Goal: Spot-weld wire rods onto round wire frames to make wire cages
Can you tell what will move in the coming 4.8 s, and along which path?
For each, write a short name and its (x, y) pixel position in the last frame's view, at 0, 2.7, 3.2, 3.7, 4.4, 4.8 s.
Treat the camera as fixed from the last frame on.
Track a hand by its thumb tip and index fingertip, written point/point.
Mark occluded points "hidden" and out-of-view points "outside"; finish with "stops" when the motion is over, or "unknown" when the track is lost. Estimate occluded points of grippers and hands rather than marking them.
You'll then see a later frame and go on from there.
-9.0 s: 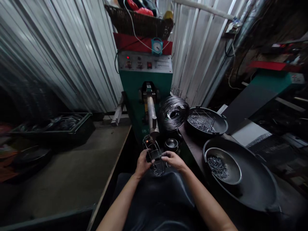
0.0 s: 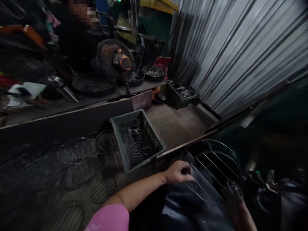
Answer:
round wire cage frame: (212, 173) (230, 207) outside outside outside outside
left hand: (194, 179)/(189, 175) (222, 203)/(226, 196) (236, 208)/(231, 201) (234, 212)/(226, 201) (235, 208)/(230, 209) (245, 207)/(242, 212)

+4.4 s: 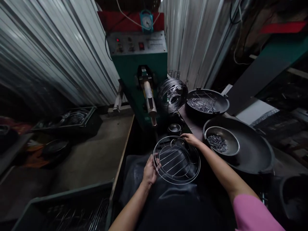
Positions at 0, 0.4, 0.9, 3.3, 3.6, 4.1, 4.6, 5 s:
round wire cage frame: (177, 160) (174, 153) (171, 150) (166, 142) (160, 138) (158, 136) (157, 133) (158, 131)
left hand: (153, 154)/(157, 155) (155, 146)/(157, 149) (152, 144)/(153, 147) unknown
right hand: (183, 138)/(179, 138) (182, 160)/(182, 150) (183, 161)/(179, 160) (166, 140)/(168, 141) (166, 133)/(168, 136) (161, 130)/(165, 132) (162, 128)/(166, 130) (162, 126)/(166, 128)

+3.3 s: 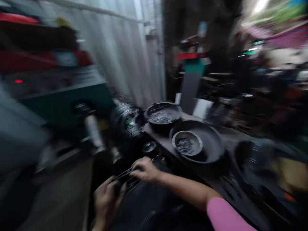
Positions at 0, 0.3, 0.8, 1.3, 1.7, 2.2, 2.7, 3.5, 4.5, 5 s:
round wire cage frame: (126, 180) (119, 179) (117, 177) (115, 173) (116, 169) (117, 167) (118, 166) (116, 170) (116, 178) (112, 179)
right hand: (125, 178)/(129, 177) (124, 169)/(129, 170) (118, 167)/(125, 167) (119, 163)/(126, 163) (119, 160)/(125, 160) (120, 158)/(126, 158) (120, 158)/(125, 157) (138, 157)/(138, 154) (128, 177)/(125, 177) (200, 152)/(196, 152)

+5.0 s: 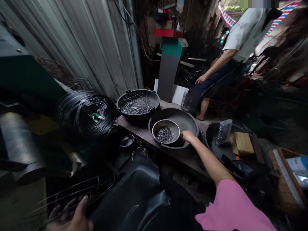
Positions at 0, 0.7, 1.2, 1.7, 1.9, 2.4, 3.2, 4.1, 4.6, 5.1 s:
round wire cage frame: (77, 192) (68, 197) (60, 208) (73, 190) (77, 182) (81, 178) (88, 175) (77, 184) (80, 179) (87, 178)
small flat dark hand tool: hidden (181, 129) (97, 178) (91, 169) (94, 164) (100, 160) (112, 153) (92, 164) (88, 161) (119, 154)
right hand: (181, 138)/(178, 139) (177, 134)/(176, 131) (86, 189)/(88, 181) (82, 180)/(85, 174) (85, 174)/(88, 168) (91, 170)/(94, 164) (106, 159)/(107, 155) (83, 173)/(85, 169) (80, 169)/(82, 165) (113, 157)/(112, 155)

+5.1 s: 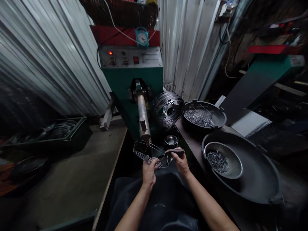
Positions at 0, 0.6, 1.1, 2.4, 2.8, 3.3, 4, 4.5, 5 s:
small flat dark hand tool: (176, 153) (160, 145) (158, 145) (160, 146) (158, 142) (171, 149) (172, 151) (161, 145) (174, 149)
left hand: (156, 157)/(150, 155) (146, 151)/(145, 153) (145, 153)/(145, 153) (146, 154)/(146, 156) (145, 151)/(145, 152) (157, 165)/(145, 155) (160, 160)/(151, 157) (153, 153)/(145, 150) (152, 154)/(145, 152)
right hand: (172, 152)/(171, 150) (155, 148)/(156, 145) (154, 148)/(155, 145) (154, 150)/(156, 147) (152, 146)/(154, 144) (171, 148)/(171, 146) (165, 154)/(166, 151) (156, 148)/(157, 145) (171, 149)/(171, 147)

